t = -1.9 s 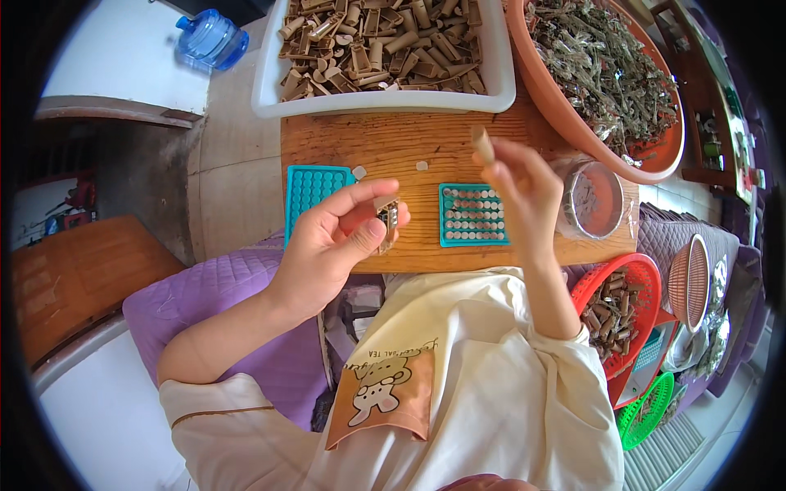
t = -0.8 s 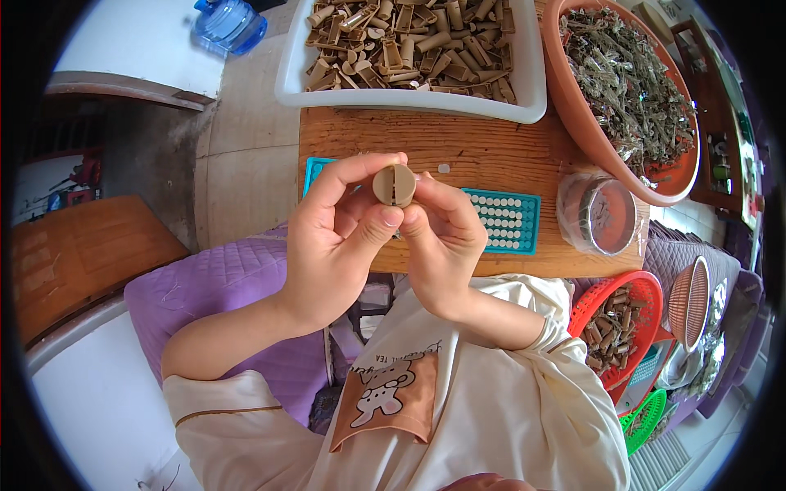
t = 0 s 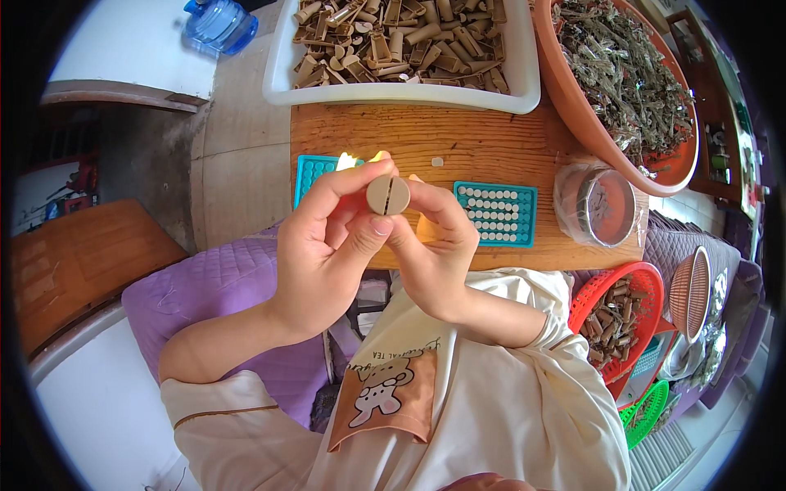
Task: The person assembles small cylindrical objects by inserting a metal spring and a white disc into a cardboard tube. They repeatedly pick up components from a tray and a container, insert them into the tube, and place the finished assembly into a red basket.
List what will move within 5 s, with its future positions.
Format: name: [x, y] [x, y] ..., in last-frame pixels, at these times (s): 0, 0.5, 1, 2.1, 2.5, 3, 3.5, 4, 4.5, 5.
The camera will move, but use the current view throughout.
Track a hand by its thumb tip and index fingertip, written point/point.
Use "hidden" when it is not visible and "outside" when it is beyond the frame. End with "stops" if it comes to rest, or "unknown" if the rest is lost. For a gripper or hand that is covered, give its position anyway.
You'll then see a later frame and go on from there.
tan half-cylinder shell with LED wire: [378, 194] [393, 240] [386, 221] [417, 241] [410, 233] [417, 253] [420, 267] [421, 266] [416, 265] [411, 256]
tan half-cylinder cover: [399, 196] [394, 257] [387, 234] [419, 241] [412, 233] [419, 254] [423, 268] [423, 268] [419, 266] [414, 257]
left hand: [388, 222]/[385, 161] [420, 294]/[408, 214] [423, 251]/[399, 213] [402, 215]/[427, 207] [391, 204]/[421, 212] [410, 222]/[433, 222] [423, 244]/[442, 237] [418, 241]/[444, 240] [419, 241]/[435, 236] [409, 232]/[426, 232]
right hand: [375, 220]/[394, 192] [350, 258]/[361, 239] [345, 254]/[345, 245] [607, 194]/[604, 185] [587, 218]/[584, 207] [464, 244]/[475, 231] [473, 253]/[480, 256] [465, 256]/[472, 262] [452, 260]/[455, 257] [440, 246]/[446, 243]

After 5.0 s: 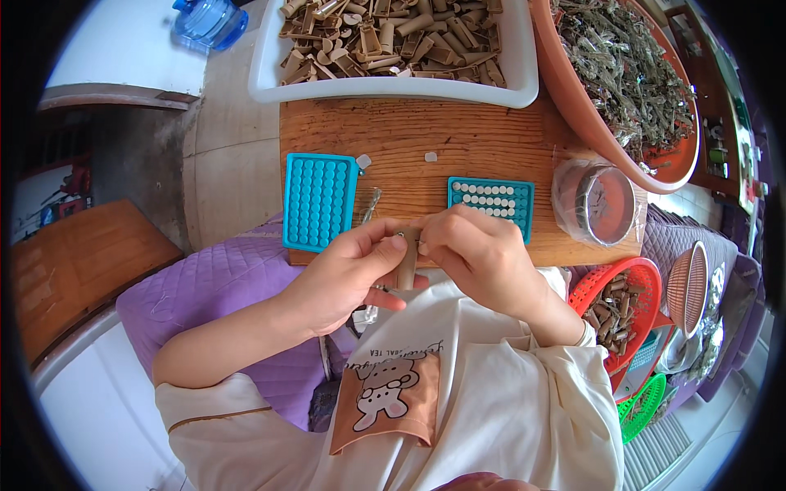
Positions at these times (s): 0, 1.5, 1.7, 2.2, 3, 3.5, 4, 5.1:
tan half-cylinder shell: hidden hidden hidden [406, 20] [396, 233] [408, 244] [388, 226] [379, 207]
left hand: [401, 234]/[419, 232] [406, 242]/[411, 239] [412, 247]/[418, 244] [400, 212]/[411, 202] [398, 224]/[415, 220] [416, 255]/[425, 243] [388, 219]/[402, 185] [388, 233]/[387, 179]
right hand: [433, 247]/[439, 245] [569, 188]/[563, 162] [382, 41]/[390, 30] [419, 28]/[425, 30] [577, 29]/[580, 15] outside [613, 121]/[630, 110] [404, 227]/[417, 223]

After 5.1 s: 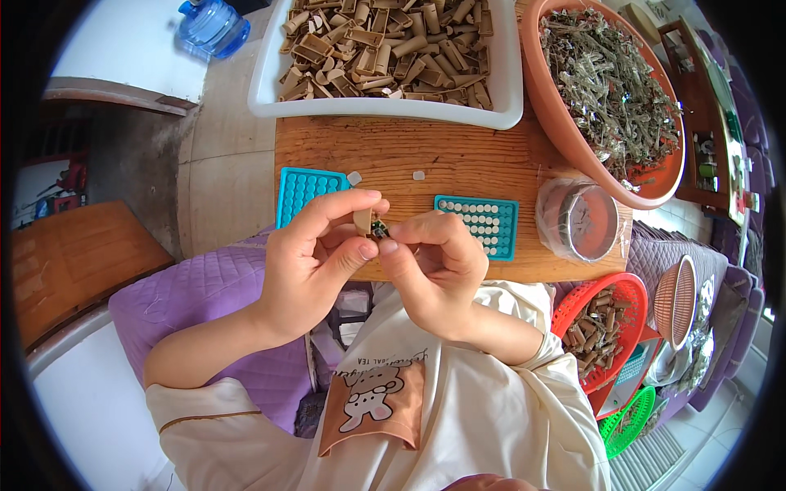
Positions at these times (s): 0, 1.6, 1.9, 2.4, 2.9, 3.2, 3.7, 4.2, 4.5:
tan half-cylinder shell: [365, 222] [345, 211] [344, 212] [355, 218] [376, 235] [394, 270] [405, 287] [404, 284] [403, 269]
LED wire light module: [379, 230] [346, 211] [342, 209] [353, 215] [372, 242] [392, 262] [402, 278] stops
left hand: [372, 247]/[373, 197] [335, 210]/[345, 169] [331, 203]/[349, 178] [338, 198]/[369, 190] [382, 248]/[389, 224] [398, 273]/[407, 241] [406, 288]/[420, 260] [404, 298]/[416, 259] [408, 293]/[414, 251]
right hand: [388, 241]/[400, 238] [389, 240]/[394, 231] [381, 233]/[382, 226] [376, 246]/[381, 201] [365, 254]/[374, 216] [460, 217]/[468, 198] [503, 212]/[500, 204] [463, 280]/[449, 257] [434, 311]/[409, 286]

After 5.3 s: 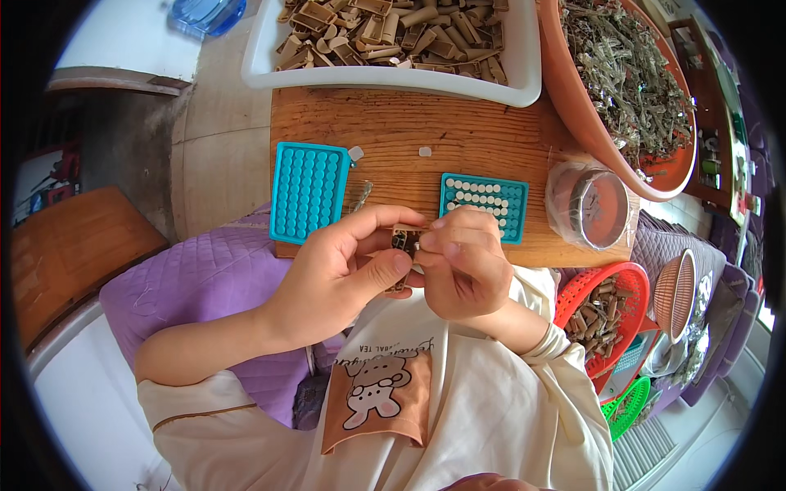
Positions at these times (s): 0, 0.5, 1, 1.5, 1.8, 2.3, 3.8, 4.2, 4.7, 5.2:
tan half-cylinder shell: [404, 252] [392, 243] [404, 255] [409, 258] [395, 254] [397, 272] [400, 265] [394, 245] [394, 229] [392, 223]
LED wire light module: [402, 242] [389, 246] [402, 256] [406, 260] [394, 256] [398, 266] [399, 266] [394, 246] [393, 229] [392, 223]
left hand: [408, 253]/[416, 220] [394, 255]/[411, 231] [401, 268]/[422, 244] [400, 273]/[421, 246] [400, 270]/[413, 251] [400, 273]/[417, 261] [399, 282]/[409, 259] [409, 257]/[415, 241] [400, 244]/[411, 222] [399, 234]/[410, 210]
right hand: [414, 248]/[431, 246] [509, 186]/[517, 169] [510, 201]/[511, 190] [423, 271]/[445, 269] [415, 271]/[416, 265] [511, 211]/[513, 197] [415, 275]/[414, 247] [408, 256]/[394, 205] [358, 2]/outside [423, 18]/[426, 3]

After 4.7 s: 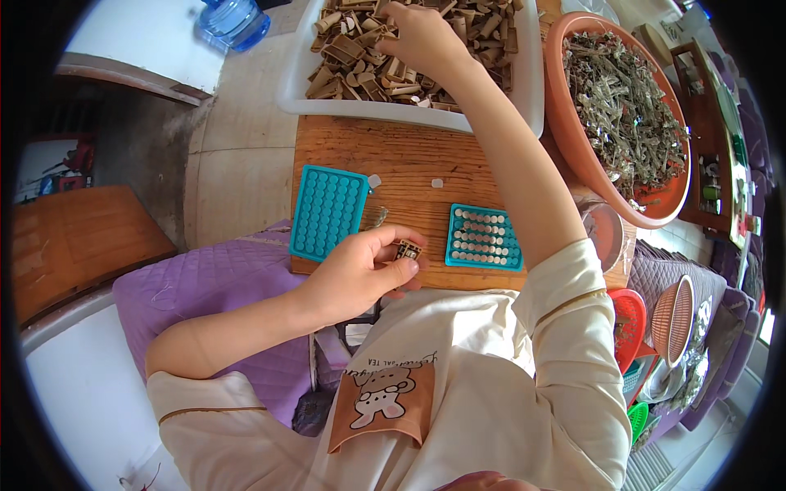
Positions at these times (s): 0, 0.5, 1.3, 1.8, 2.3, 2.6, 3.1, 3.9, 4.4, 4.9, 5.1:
tan half-cylinder shell: [408, 252] [407, 245] [403, 231] [379, 210] [386, 219] [391, 221] [396, 218] [403, 220] [393, 225] [385, 226] [391, 236]
LED wire light module: [407, 252] [407, 245] [402, 237] [386, 221] [367, 168] [367, 167] [374, 177] hidden hidden hidden hidden
tan half-cylinder cover: hidden hidden [520, 130] [495, 178] [407, 224] [413, 224] [403, 228] [406, 223] [395, 226] [387, 227] [393, 237]
left hand: [413, 264]/[422, 246] [413, 255]/[423, 235] [399, 232]/[413, 203] [382, 232]/[389, 184] [391, 241]/[394, 195] [394, 241]/[398, 198] [404, 245]/[405, 206] [403, 229]/[416, 220] [390, 219]/[404, 203] [375, 202]/[394, 200] [382, 214]/[402, 212]
right hand: [383, 41]/[390, 17] [440, 62]/[444, 47] [532, 145]/[540, 133] [484, 198]/[491, 175] [391, 244]/[399, 209] [392, 243]/[400, 211] [382, 250]/[399, 225] [379, 257]/[374, 262] [564, 240]/[562, 230] [584, 219]/[584, 220] [586, 223]/[584, 217]

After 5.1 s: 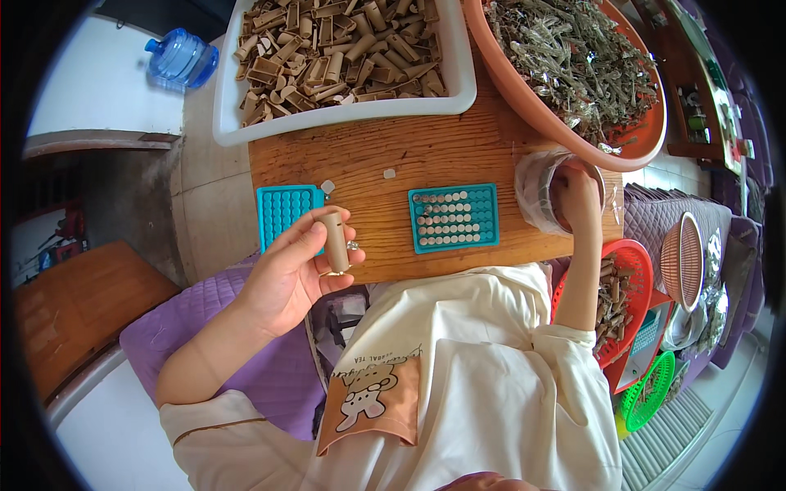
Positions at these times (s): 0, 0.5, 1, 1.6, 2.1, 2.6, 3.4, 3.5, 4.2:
tan half-cylinder shell: [334, 242] [337, 246] [337, 245] [364, 285] [362, 283] [384, 297] hidden hidden hidden
tan half-cylinder cover: [336, 242] [339, 246] [340, 244] [366, 286] [365, 284] [387, 298] hidden hidden hidden
left hand: [318, 223]/[343, 214] [320, 225]/[350, 221] [319, 224]/[351, 227] [356, 261]/[387, 258] [360, 261]/[386, 260] [373, 273]/[391, 266] [364, 265]/[377, 257] [368, 268]/[381, 260] [385, 287]/[398, 280]
right hand: [562, 180]/[560, 174] [597, 182]/[594, 174] [552, 195]/[552, 188] [398, 279]/[401, 271] [389, 271]/[387, 263] [406, 310]/[399, 279] [563, 191]/[556, 157] [504, 120]/[494, 96] [354, 2]/outside

